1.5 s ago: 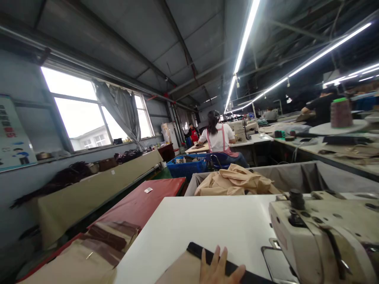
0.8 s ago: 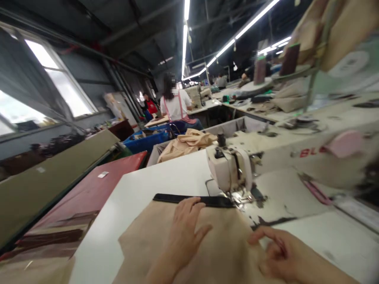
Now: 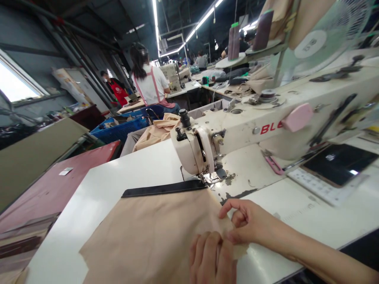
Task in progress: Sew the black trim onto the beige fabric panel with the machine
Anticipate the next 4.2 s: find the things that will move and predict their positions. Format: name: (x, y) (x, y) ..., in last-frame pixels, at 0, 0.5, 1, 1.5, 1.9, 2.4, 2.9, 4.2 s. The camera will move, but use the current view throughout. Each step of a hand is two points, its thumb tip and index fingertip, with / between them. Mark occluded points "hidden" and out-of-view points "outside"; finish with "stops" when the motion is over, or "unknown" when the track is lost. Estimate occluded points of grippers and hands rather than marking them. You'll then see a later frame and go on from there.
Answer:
beige fabric panel with black trim: (161, 238) (160, 242) (163, 242) (162, 242) (161, 245) (159, 226) (157, 212) (170, 226)
left hand: (230, 252)/(229, 243) (224, 252)/(233, 249) (233, 254)/(239, 257) (231, 254)/(236, 255) (231, 250)/(229, 252) (208, 213)/(202, 187) (195, 189)/(195, 174) (188, 242)/(203, 223)
right hand: (228, 241)/(222, 221) (227, 240)/(221, 223) (229, 243)/(222, 224) (249, 242)/(237, 232) (248, 262)/(237, 265) unknown

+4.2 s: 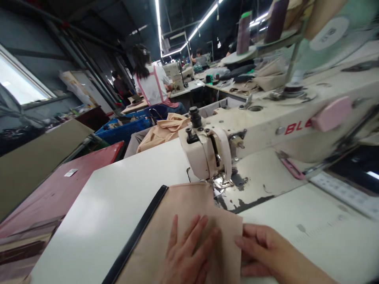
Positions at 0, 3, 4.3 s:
beige fabric panel with black trim: (178, 237) (179, 206) (170, 238)
left hand: (198, 256)/(215, 234) (204, 251)/(218, 232) (201, 235)/(200, 208)

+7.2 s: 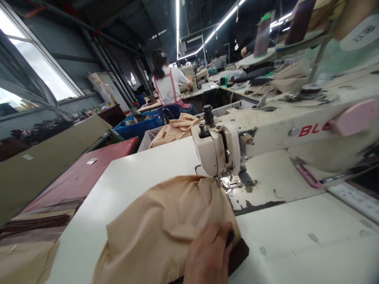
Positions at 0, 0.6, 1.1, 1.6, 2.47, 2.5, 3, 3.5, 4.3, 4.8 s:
beige fabric panel with black trim: (169, 230) (170, 224) (169, 205) (173, 181) (168, 184) (168, 184) stops
left hand: (224, 244)/(230, 225) (228, 232)/(230, 237) (225, 208)/(227, 211) (221, 195)/(223, 193) (221, 194)/(225, 191) (221, 193)/(225, 191) (220, 194)/(225, 193) stops

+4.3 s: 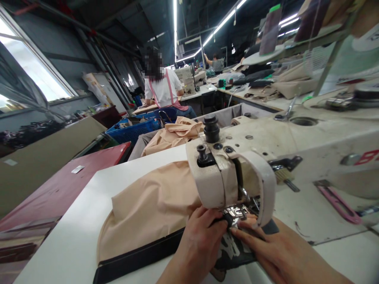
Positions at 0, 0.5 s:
right hand: (258, 241)/(233, 231) (259, 236)/(232, 224)

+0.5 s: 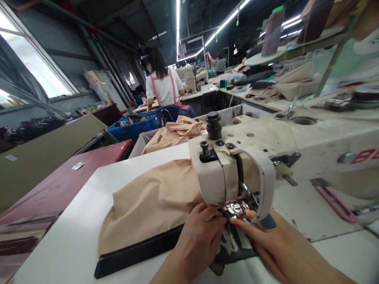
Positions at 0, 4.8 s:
beige fabric panel with black trim: (154, 213) outside
left hand: (225, 226)/(232, 228) outside

